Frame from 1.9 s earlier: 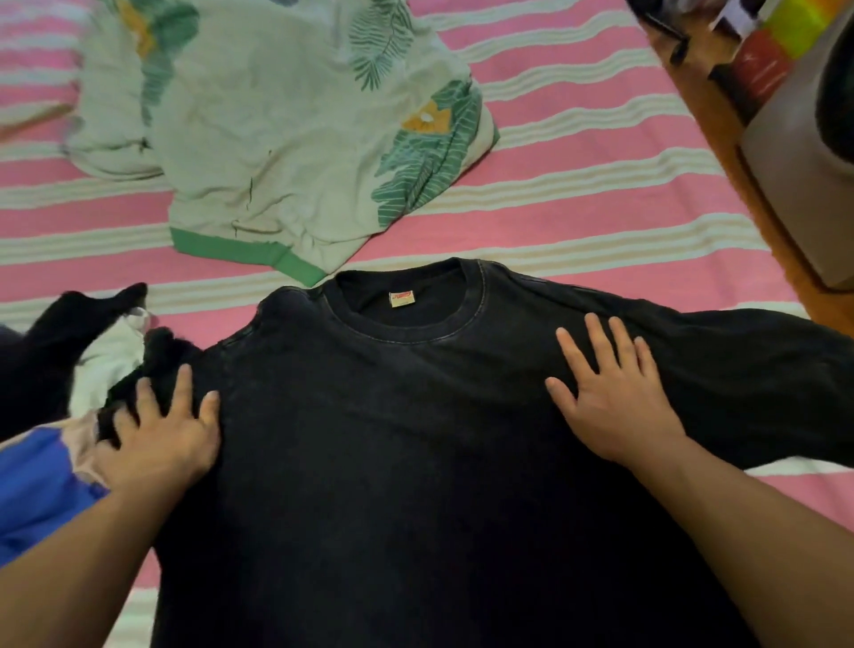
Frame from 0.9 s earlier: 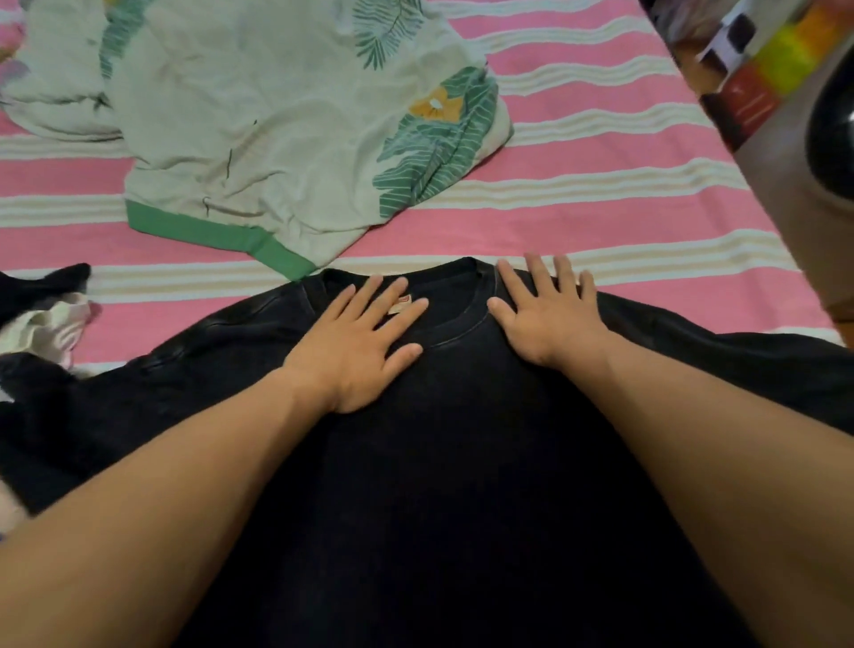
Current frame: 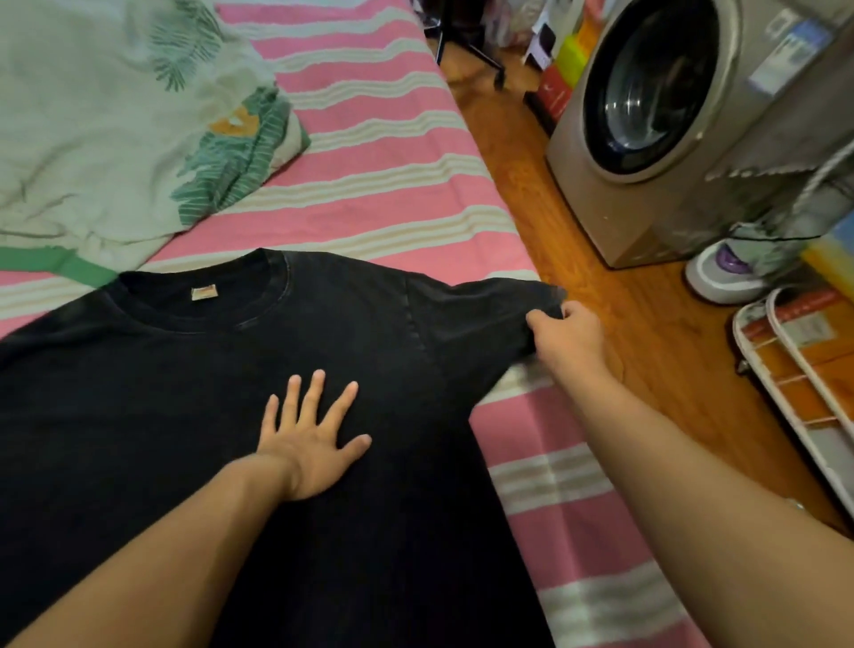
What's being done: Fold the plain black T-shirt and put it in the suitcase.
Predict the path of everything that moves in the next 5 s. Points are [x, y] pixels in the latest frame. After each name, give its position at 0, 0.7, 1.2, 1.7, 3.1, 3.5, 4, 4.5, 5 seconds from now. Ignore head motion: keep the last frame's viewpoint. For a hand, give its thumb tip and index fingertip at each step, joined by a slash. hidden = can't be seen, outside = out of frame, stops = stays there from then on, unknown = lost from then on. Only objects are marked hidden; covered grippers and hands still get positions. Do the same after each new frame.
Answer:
plain black T-shirt: [274, 488] [288, 524] [279, 524] [279, 538] [238, 610] [210, 615] [195, 626] [190, 627] [176, 596]
left hand: [368, 435]/[352, 378] [279, 376]/[260, 351] [276, 363]/[271, 373] [319, 404]/[290, 411] [164, 390]/[198, 368] [143, 424]/[128, 377] [83, 415]/[107, 398] outside outside
right hand: [530, 314]/[541, 326] [388, 476]/[393, 480] [408, 507]/[392, 514] [466, 540]/[472, 497] outside outside outside outside outside

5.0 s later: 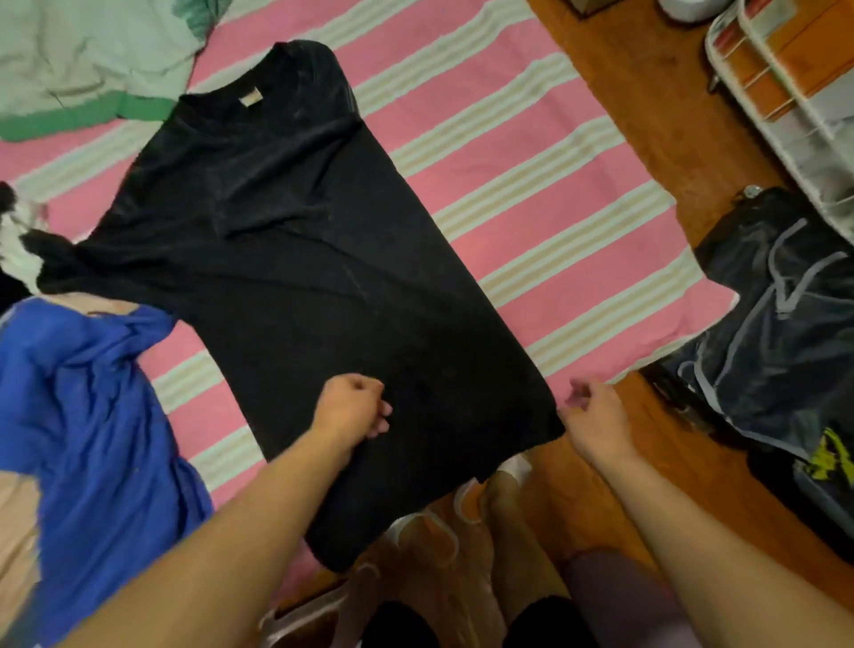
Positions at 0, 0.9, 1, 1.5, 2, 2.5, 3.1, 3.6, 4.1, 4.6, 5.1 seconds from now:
plain black T-shirt: [354, 294] [354, 294] [354, 294] [305, 248] [314, 264] [321, 274] [325, 278] [329, 273] [320, 269] [324, 255] [326, 251]
left hand: [376, 387]/[383, 395] [260, 267]/[271, 277] [225, 214]/[216, 218] [173, 170]/[166, 186] [187, 208]/[201, 212] [188, 247]/[186, 217] [164, 236]/[163, 237] [162, 248]/[167, 236] [162, 192]/[161, 185] [296, 100]/[289, 101] [313, 93]/[313, 91]
right hand: [559, 404]/[568, 384] [465, 231]/[456, 222] [429, 186]/[412, 166] [323, 84]/[289, 52] [299, 75]/[287, 50] [288, 241]/[255, 216] [298, 242]/[281, 235] [255, 260]/[256, 264] [253, 239]/[248, 236] [376, 167]/[374, 175] [378, 161]/[381, 152]

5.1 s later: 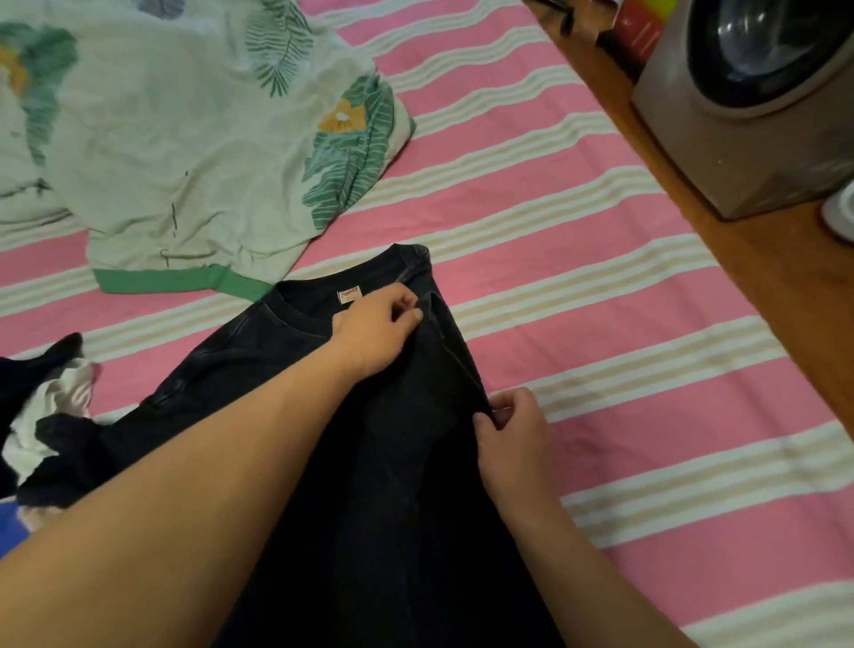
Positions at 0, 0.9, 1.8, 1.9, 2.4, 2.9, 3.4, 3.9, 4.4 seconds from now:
plain black T-shirt: [380, 494] [361, 523] [359, 536] [354, 541] [351, 588] [391, 561] [365, 588] outside outside
left hand: [417, 311]/[418, 306] [404, 461]/[374, 420] [75, 501]/[55, 513] [48, 507]/[39, 527] [300, 556]/[284, 482] [349, 505]/[324, 509] [364, 571]/[357, 574] outside outside
right hand: [478, 411]/[484, 406] [406, 362]/[401, 319] [304, 446]/[305, 393] [305, 444]/[307, 391] [349, 393]/[345, 407] [377, 379]/[381, 364] [371, 381]/[387, 377] [332, 452]/[350, 442] [139, 300]/[174, 305]

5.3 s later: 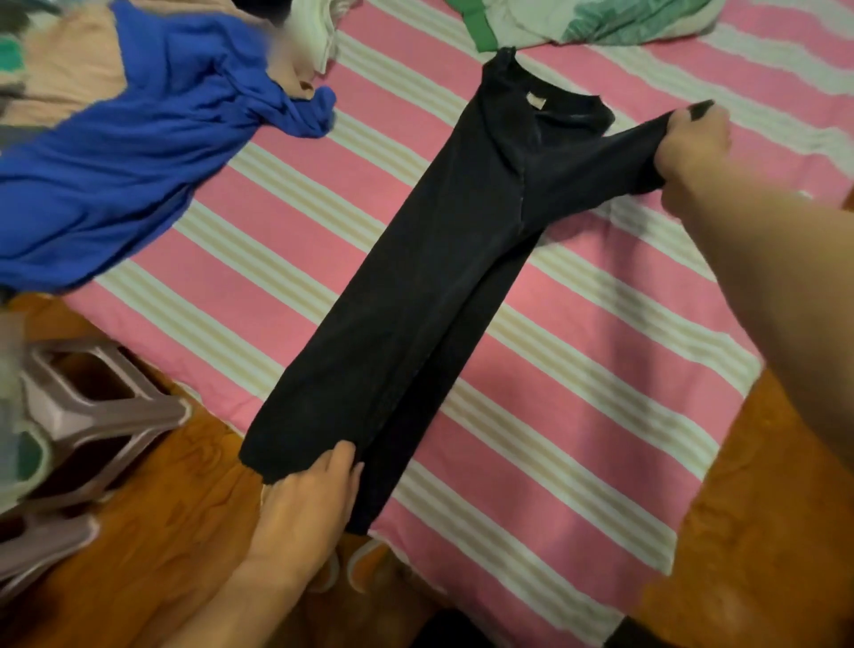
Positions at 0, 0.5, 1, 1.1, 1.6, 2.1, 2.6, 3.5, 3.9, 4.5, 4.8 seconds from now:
plain black T-shirt: [420, 294] [423, 289] [415, 303] [410, 306] [422, 297] [461, 248] [487, 210] [491, 182] [478, 204] stops
left hand: [363, 465]/[347, 473] [266, 499]/[262, 458] [217, 490]/[237, 466] [221, 477]/[234, 463] [336, 385]/[327, 389] [429, 244]/[451, 237] [587, 107]/[585, 109] [557, 118]/[566, 102] [495, 118]/[506, 137] [518, 76]/[499, 85] [507, 66]/[513, 62]
right hand: [687, 117]/[675, 123] [521, 315]/[519, 322] [434, 380]/[435, 395] [447, 386]/[445, 401] [543, 303]/[555, 303] [604, 209]/[612, 232] [653, 245]/[648, 249] [649, 163]/[661, 127] [568, 150]/[588, 132] [595, 136]/[596, 147] [589, 121]/[589, 111]

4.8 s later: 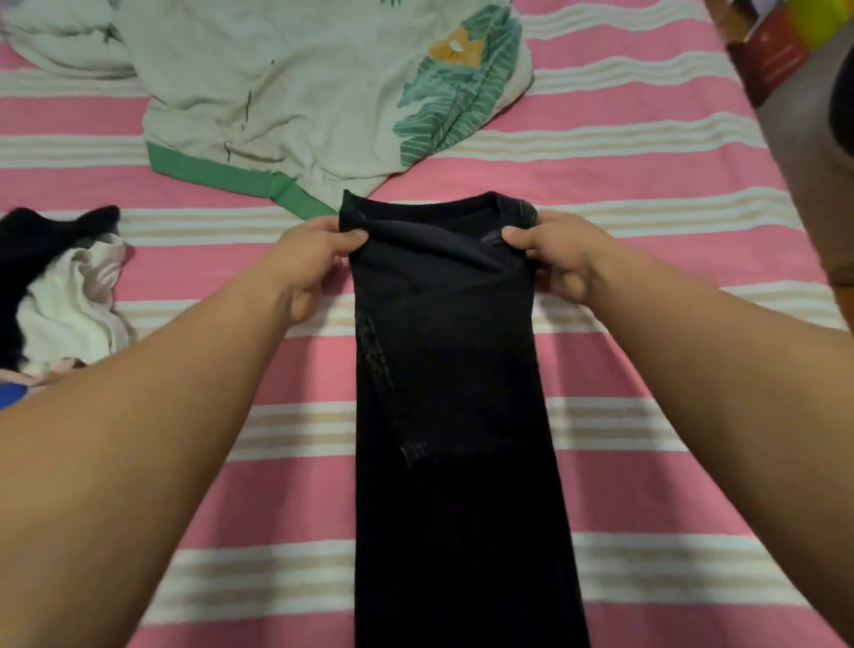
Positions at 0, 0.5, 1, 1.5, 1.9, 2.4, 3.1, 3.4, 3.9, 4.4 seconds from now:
plain black T-shirt: [454, 441] [476, 599] outside outside outside outside outside outside outside outside
left hand: [369, 237]/[374, 231] [371, 471]/[391, 419] outside/[463, 596] outside outside outside outside outside outside outside
right hand: [500, 240]/[491, 228] [604, 458]/[561, 415] [507, 633]/[490, 540] outside outside outside outside outside outside outside

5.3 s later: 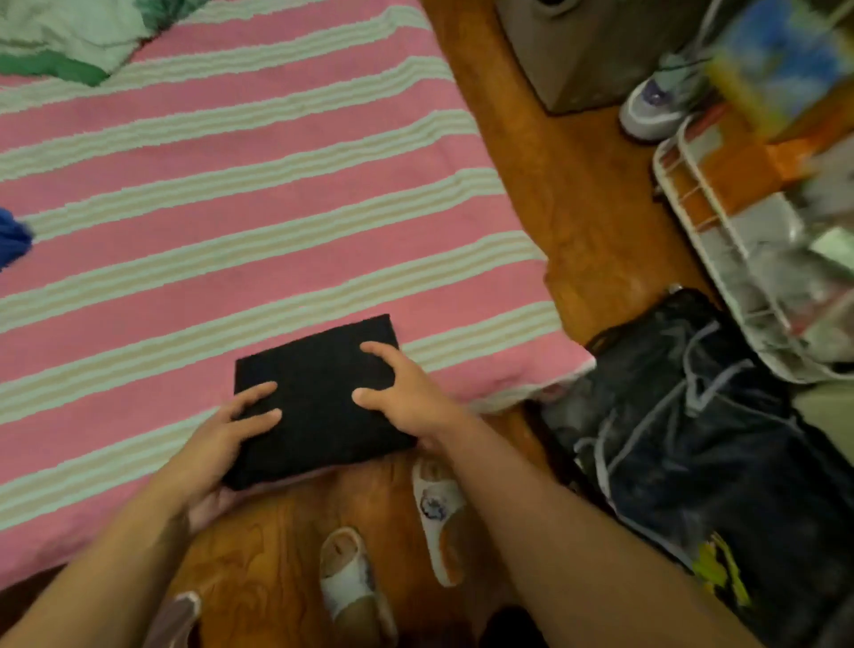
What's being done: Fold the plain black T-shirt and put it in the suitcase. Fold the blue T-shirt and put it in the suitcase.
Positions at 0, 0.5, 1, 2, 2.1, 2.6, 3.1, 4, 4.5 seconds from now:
plain black T-shirt: [320, 398] [680, 629] [778, 639] [735, 579] [735, 579] [735, 579] hidden hidden hidden
blue and peach printed T-shirt: [11, 238] [11, 238] [11, 238] [11, 238] [11, 238] [11, 238] [11, 238] outside outside
left hand: [281, 414]/[283, 382] [627, 610]/[644, 578] [744, 612]/[759, 600] [740, 596]/[729, 584] [731, 600]/[715, 581] [489, 596]/[498, 607] outside outside unknown
right hand: [355, 394]/[360, 347] outside/[729, 601] outside/[807, 647] [780, 645]/[773, 620] [794, 642]/[783, 618] [633, 579]/[598, 542] outside outside unknown

